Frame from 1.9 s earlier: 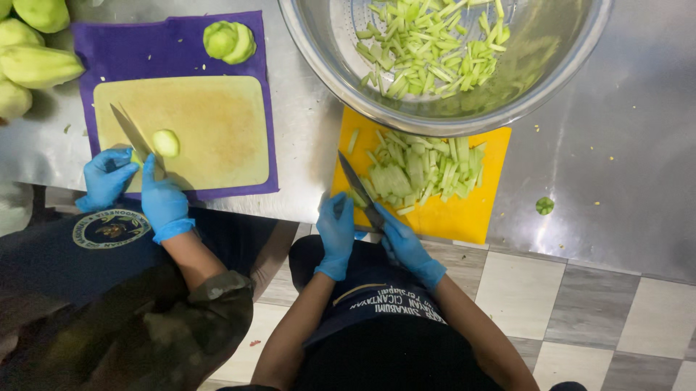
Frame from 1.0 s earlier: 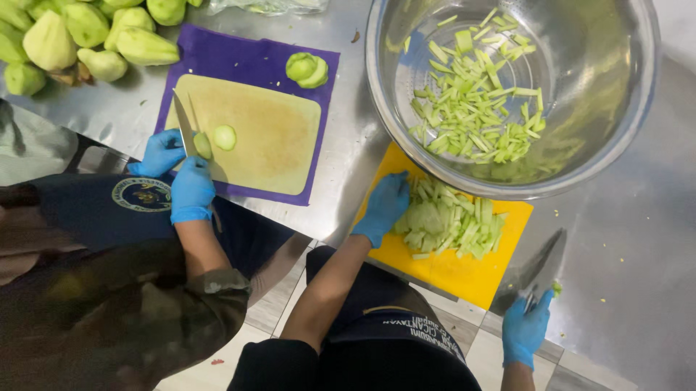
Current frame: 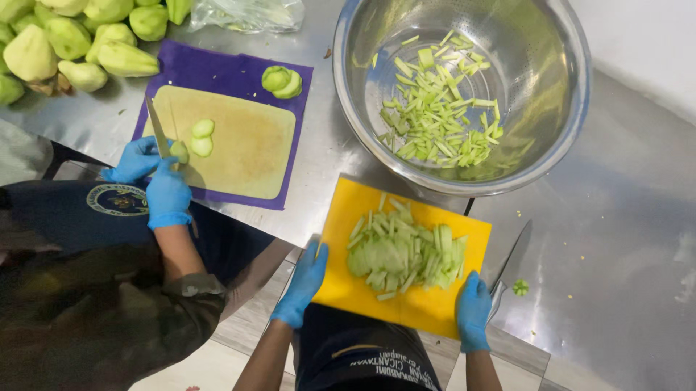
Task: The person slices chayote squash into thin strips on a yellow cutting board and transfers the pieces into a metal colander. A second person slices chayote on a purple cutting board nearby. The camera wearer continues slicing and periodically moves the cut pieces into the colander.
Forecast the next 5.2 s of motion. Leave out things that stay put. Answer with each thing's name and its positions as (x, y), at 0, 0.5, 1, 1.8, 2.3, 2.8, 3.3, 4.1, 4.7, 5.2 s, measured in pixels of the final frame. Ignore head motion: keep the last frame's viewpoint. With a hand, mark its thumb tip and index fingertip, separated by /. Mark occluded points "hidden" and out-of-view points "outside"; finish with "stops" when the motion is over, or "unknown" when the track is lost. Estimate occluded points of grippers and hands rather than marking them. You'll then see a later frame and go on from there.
yellow cutting board: (400, 258) (383, 248) (401, 165) (396, 157) (391, 162) (388, 180) (372, 167) (372, 169) (356, 200) (364, 267)
pile of chayote strips: (406, 252) (397, 236) (430, 123) (449, 123) (441, 74) (440, 97) stops
left hand: (326, 243)/(319, 232) (244, 242)/(272, 229) (333, 137)/(359, 130) (364, 185)/(369, 170) (346, 203)/(351, 187) (343, 227)/(347, 217) (341, 213)/(346, 201) (359, 203)/(359, 184) (328, 261)/(333, 246) (339, 314)/(341, 310)
right hand: (474, 269)/(466, 280) (479, 289)/(478, 266) (479, 214)/(471, 196) (411, 67)/(409, 57) (455, 87)/(454, 63) (434, 156)/(430, 137) (441, 159)/(435, 149) (447, 172)/(447, 161) (453, 172)/(457, 154) (446, 258)/(443, 246)

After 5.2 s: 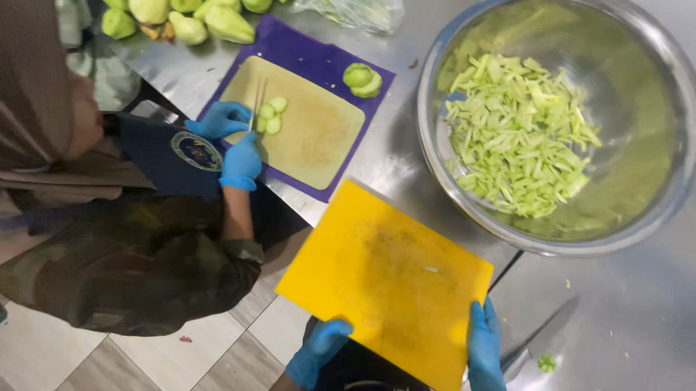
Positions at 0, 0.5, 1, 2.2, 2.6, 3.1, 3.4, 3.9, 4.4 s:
yellow cutting board: (389, 285) (433, 253) stops
stack of chayote slices: (362, 79) (362, 79) (370, 86) (421, 211) (429, 210) (407, 192) (387, 231) (423, 257) (426, 260)
left hand: (351, 322)/(354, 319) (380, 253)/(370, 265) (371, 107)/(381, 64) (413, 227)/(439, 186) (419, 229)/(450, 192) (408, 205)/(425, 179) (384, 245)/(399, 216) (409, 277)/(432, 232) (419, 275)/(434, 249)
right hand: (475, 303)/(475, 288) (504, 284)/(511, 270) (500, 308)/(513, 299) (419, 230)/(444, 205) (421, 209)/(440, 181) (418, 205)/(437, 182) (464, 251)/(481, 230) (460, 283)/(456, 280) (500, 358)/(545, 358)

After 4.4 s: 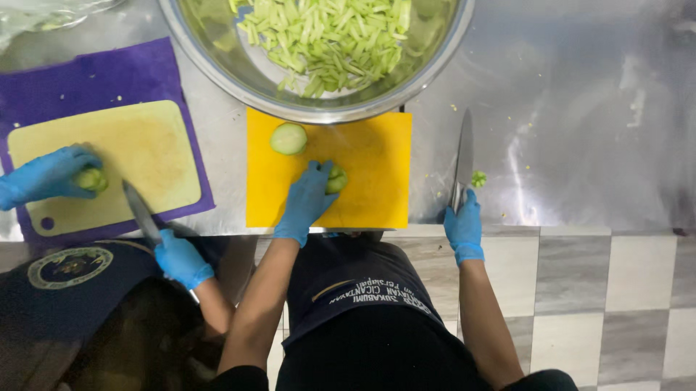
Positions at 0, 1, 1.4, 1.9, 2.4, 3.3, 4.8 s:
steel chef's knife: (461, 174) (357, 192) (353, 189) (355, 186) (352, 187) (348, 185) (349, 176)
right hand: (444, 205)/(475, 177) (373, 233)/(369, 205) (371, 234)/(366, 204) (375, 228)/(368, 196) (371, 231)/(365, 201) (367, 225)/(360, 197) (367, 222)/(364, 195)

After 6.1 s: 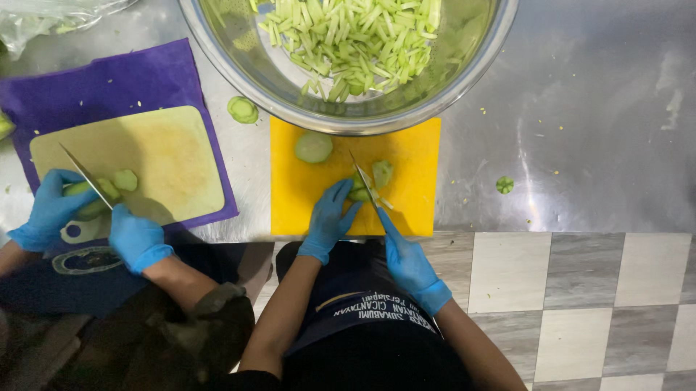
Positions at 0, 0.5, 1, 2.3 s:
right hand: (387, 237)/(383, 208) (387, 235)/(381, 207) (386, 221)/(382, 193) (378, 229)/(371, 203)

